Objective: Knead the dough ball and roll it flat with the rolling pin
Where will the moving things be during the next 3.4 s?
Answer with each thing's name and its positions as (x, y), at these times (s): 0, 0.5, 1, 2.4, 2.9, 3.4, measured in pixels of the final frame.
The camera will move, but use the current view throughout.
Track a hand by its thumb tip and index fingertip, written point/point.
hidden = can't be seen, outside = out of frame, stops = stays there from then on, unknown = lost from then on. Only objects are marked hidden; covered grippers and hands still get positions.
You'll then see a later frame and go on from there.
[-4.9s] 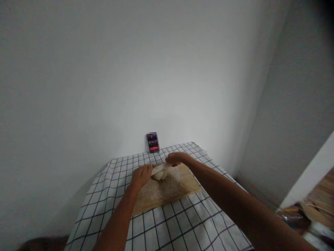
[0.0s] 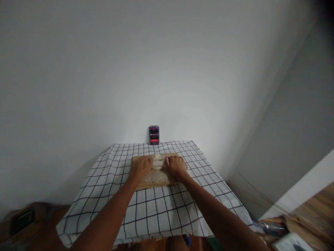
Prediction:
wooden rolling pin: (159, 163) (158, 167) hidden (160, 174) (160, 165) (159, 162)

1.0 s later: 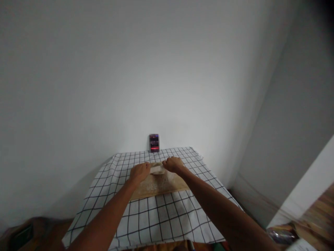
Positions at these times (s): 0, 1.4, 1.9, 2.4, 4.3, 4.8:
wooden rolling pin: hidden (161, 181) (161, 172) (160, 170) (162, 177) (162, 177)

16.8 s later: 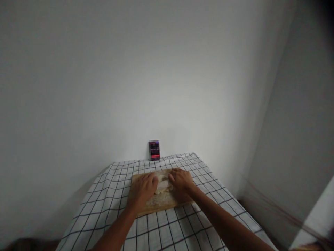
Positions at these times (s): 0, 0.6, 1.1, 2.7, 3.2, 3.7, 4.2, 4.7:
wooden rolling pin: (162, 185) (165, 189) (165, 183) (164, 184) (166, 191) (164, 200) (164, 192) (162, 183)
right hand: (169, 174)/(171, 177) (173, 180)/(171, 178) (172, 172)/(170, 172) (171, 170)/(172, 173) (174, 183)/(174, 184) (176, 185)/(177, 190) (182, 180)/(181, 188) (170, 172)/(173, 174)

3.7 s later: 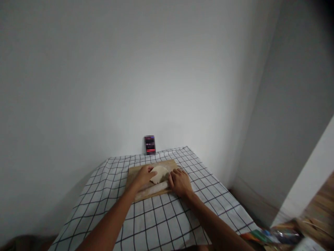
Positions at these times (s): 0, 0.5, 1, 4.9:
wooden rolling pin: (158, 188) (158, 181) (156, 174) (158, 181)
left hand: (157, 172)/(156, 170) (150, 165)/(152, 163) unknown
right hand: (169, 175)/(170, 179) (174, 170)/(174, 177) (164, 164)/(167, 166) (167, 173)/(168, 177)

